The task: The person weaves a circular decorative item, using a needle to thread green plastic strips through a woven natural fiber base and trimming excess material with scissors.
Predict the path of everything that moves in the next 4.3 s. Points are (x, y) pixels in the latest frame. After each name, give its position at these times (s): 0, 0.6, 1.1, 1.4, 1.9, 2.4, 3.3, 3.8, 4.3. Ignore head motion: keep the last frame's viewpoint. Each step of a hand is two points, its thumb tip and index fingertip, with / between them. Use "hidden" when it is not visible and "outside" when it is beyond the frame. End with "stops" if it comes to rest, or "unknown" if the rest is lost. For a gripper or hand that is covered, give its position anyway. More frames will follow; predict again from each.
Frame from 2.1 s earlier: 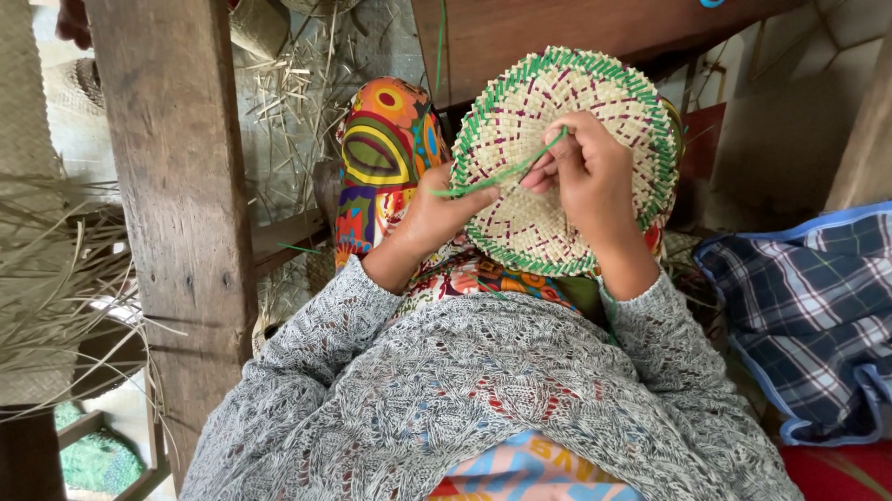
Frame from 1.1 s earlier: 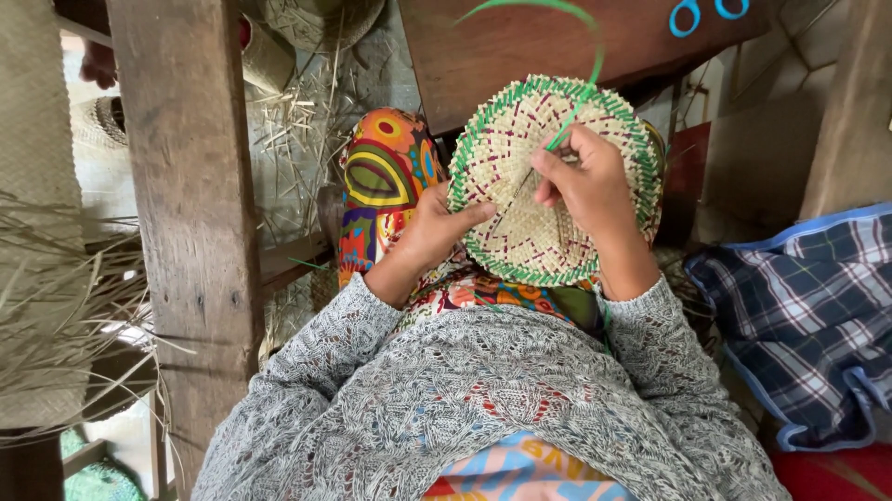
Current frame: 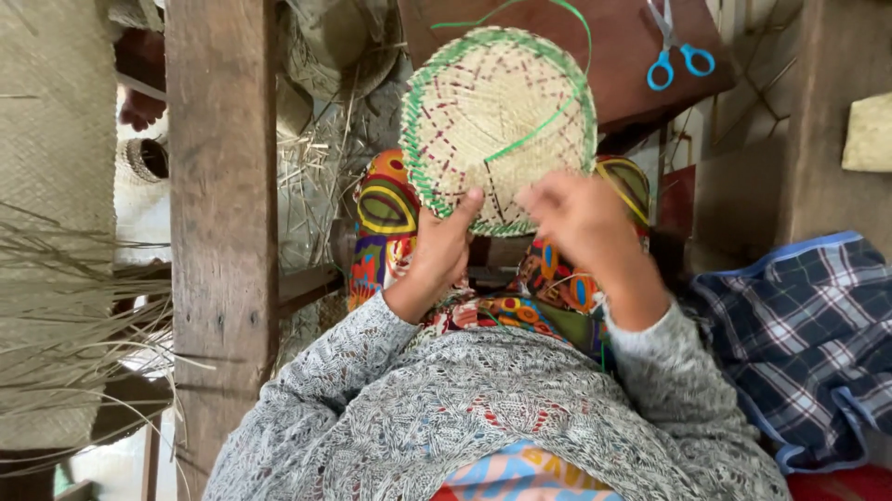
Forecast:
round woven mat with green rim: (498, 129) (527, 159) (549, 177) (543, 164) (528, 138) (542, 158) (531, 126) (581, 107) (591, 134)
green plastic strip: (569, 100) (529, 152) (533, 138) (515, 161) (497, 155) (506, 150) (518, 213) (546, 214) (549, 239)
thin metal needle: (493, 192) (514, 217) (531, 244) (536, 280) hidden hidden hidden hidden hidden
left hand: (471, 197)/(465, 193) (488, 209)/(476, 230) (508, 217)/(487, 232) (507, 203)/(468, 224) (518, 205)/(500, 222) (528, 216)/(514, 208) (505, 141)/(448, 171) (523, 173)/(519, 152) (533, 188)/(532, 173)
right hand: (525, 201)/(529, 206) (524, 248)/(532, 260) (540, 283)/(537, 294) (542, 297)/(545, 307) (536, 242)/(549, 234) (532, 248)/(527, 250) (574, 473)/(606, 462) (611, 438)/(582, 422) (591, 241)/(586, 232)

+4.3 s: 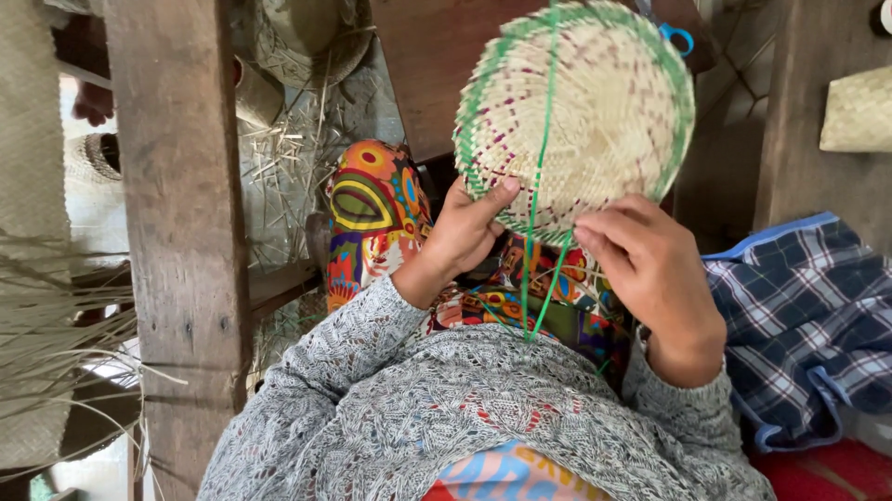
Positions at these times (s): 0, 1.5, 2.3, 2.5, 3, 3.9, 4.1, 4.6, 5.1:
round woven mat with green rim: (574, 118) (511, 115) (507, 74) (455, 63) (503, 76) (496, 79) (485, 71) (507, 84) (505, 83)
green plastic strip: (532, 230) (522, 266) (502, 198) (493, 201) (499, 216) (508, 219) (505, 212) (501, 197) (496, 195)
left hand: (515, 177)/(514, 161) (474, 159)/(466, 153) (461, 172)/(444, 149) (431, 156)/(413, 134) (468, 171)/(446, 143) (466, 166)/(446, 140) (457, 165)/(436, 140) (477, 171)/(455, 144) (472, 169)/(452, 144)
right hand: (575, 231)/(570, 221) (514, 227)/(524, 237) (509, 214)/(516, 216) (543, 261)/(558, 271) (503, 310)/(490, 220) (512, 255)/(537, 267) (546, 281)/(551, 282) (506, 224)/(519, 237) (497, 218)/(507, 207)

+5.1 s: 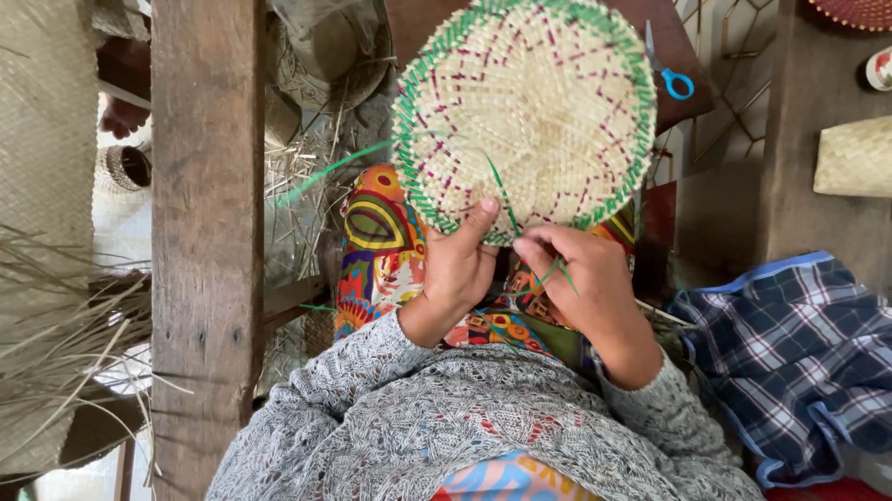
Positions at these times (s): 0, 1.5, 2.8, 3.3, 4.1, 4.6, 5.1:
round woven mat with green rim: (524, 117) (523, 121) (541, 143) (535, 142) (542, 138) (547, 136) (550, 138)
green plastic strip: (511, 220) (516, 231) (545, 278) stops
left hand: (488, 194)/(470, 170) (491, 194)/(475, 168) (509, 200)/(494, 184) stops
right hand: (512, 242)/(521, 232) (525, 280)/(536, 278) (525, 246)/(533, 259) (519, 248)/(530, 261) (520, 242)/(533, 261) (524, 240)/(533, 261) (523, 248)/(536, 266)

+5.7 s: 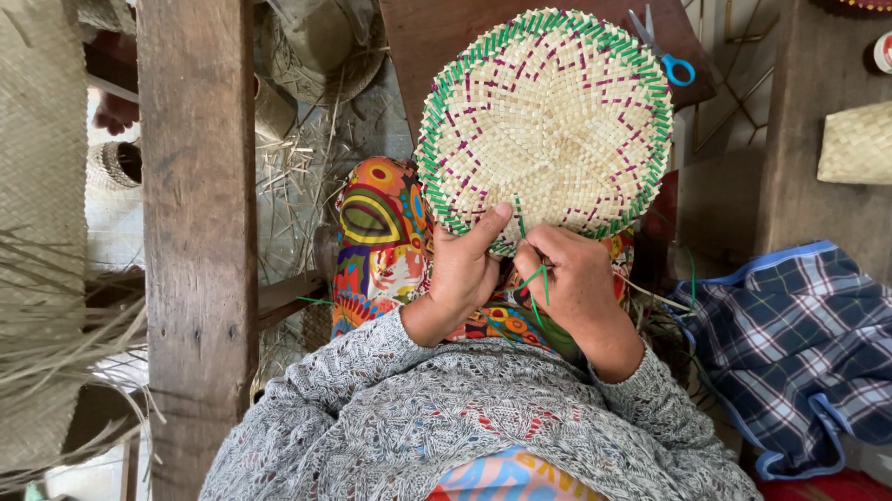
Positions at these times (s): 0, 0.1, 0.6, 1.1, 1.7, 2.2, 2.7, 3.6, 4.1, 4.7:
round woven mat with green rim: (544, 129) (543, 129) (538, 134) (539, 133) (539, 133) (539, 132) (539, 131) (477, 114) (493, 118) (519, 131)
green plastic strip: (539, 271) (539, 271) (538, 272) (539, 270) (540, 269) (540, 268) (540, 268) (516, 251) (528, 237) (504, 241)
left hand: (505, 199)/(487, 176) (504, 199)/(487, 176) (505, 202)/(488, 181) (506, 201)/(487, 178) (505, 201)/(488, 179) (506, 201)/(489, 178) (504, 201)/(487, 179) (460, 180)/(434, 163) (483, 179)/(462, 160) (493, 192)/(484, 182)
right hand: (520, 242)/(534, 262) (520, 243)/(534, 262) (517, 243)/(532, 257) (521, 237)/(527, 255) (522, 232)/(526, 251) (522, 231)/(527, 252) (522, 232)/(528, 251) (571, 256)/(571, 246) (555, 250)/(565, 240) (526, 195)/(524, 191)

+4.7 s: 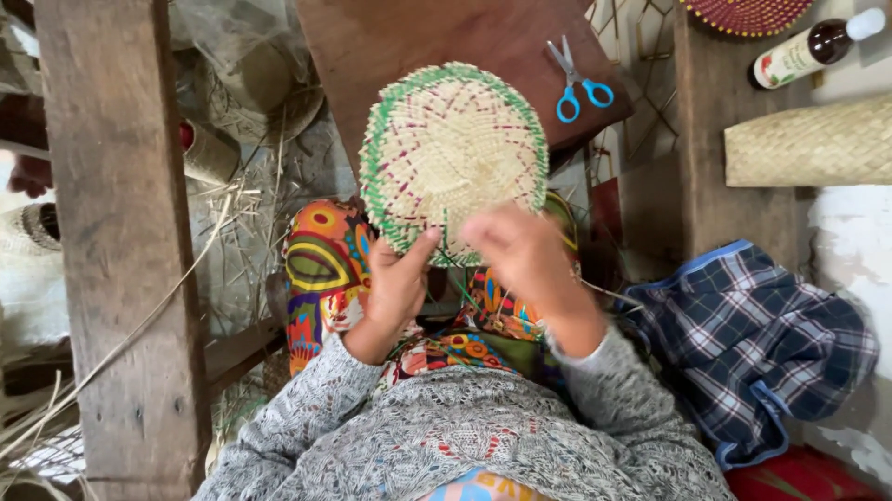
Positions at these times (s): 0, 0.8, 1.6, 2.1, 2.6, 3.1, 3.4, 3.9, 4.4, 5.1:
round woven mat with green rim: (454, 164) (444, 156) (438, 188) (442, 203) (446, 230) (436, 196) (437, 210) (444, 215) (451, 207) (475, 203)
blue-handled scissors: (574, 79) (576, 96) (465, 239) (459, 261) (470, 299) (465, 326) (456, 348) (452, 351) (471, 324) (466, 320)
green plastic strip: (454, 271) (450, 282) (414, 314) (418, 319) (413, 317) (407, 316) (400, 326) (393, 324) (398, 323) (401, 326)
left hand: (437, 225)/(427, 216) (422, 227)/(408, 206) (425, 263)/(407, 243) (430, 272)/(414, 255) (415, 261)/(396, 237) (404, 255)/(386, 241) (403, 260)/(391, 245) (399, 262)/(388, 249) stops
right hand: (467, 227)/(465, 223) (587, 113)/(586, 86) (458, 259)/(479, 209) (455, 281)/(468, 223) (493, 315)/(484, 278) (492, 337)/(459, 293) (495, 378)/(457, 328) (502, 370)/(458, 345) (528, 342)/(470, 323) (519, 337)/(464, 319)

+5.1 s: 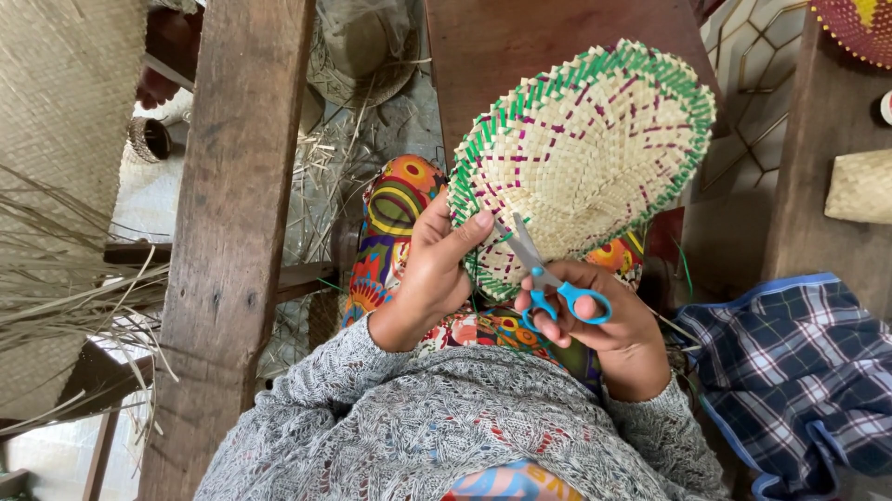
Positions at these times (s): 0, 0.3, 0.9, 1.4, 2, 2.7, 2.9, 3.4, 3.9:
round woven mat with green rim: (578, 160) (583, 155) (589, 149) (595, 155) (602, 166) (596, 168) (597, 166) (591, 164) (547, 186)
blue-handled scissors: (539, 273) (540, 268) (541, 265) (537, 266) (542, 273) (545, 276) (545, 275) (544, 271) (568, 292)
green plastic strip: (477, 264) (487, 222) (490, 210) (492, 219) (499, 222) (500, 227) (510, 242) (513, 243) (500, 220)
left hand: (488, 208)/(487, 191) (504, 228)/(490, 194) (510, 227)/(494, 187) (510, 237)/(493, 195) (514, 245)/(497, 204) (515, 247)/(500, 206) (514, 245)/(502, 205) (510, 247)/(496, 211) (482, 213)/(445, 152)
right hand: (584, 305)/(527, 282) (582, 303)/(530, 278) (582, 301)/(529, 274) (576, 304)/(529, 273) (582, 315)/(534, 280) (580, 320)/(538, 285) (581, 314)/(541, 281) (580, 309)/(539, 277) (567, 331)/(562, 280)

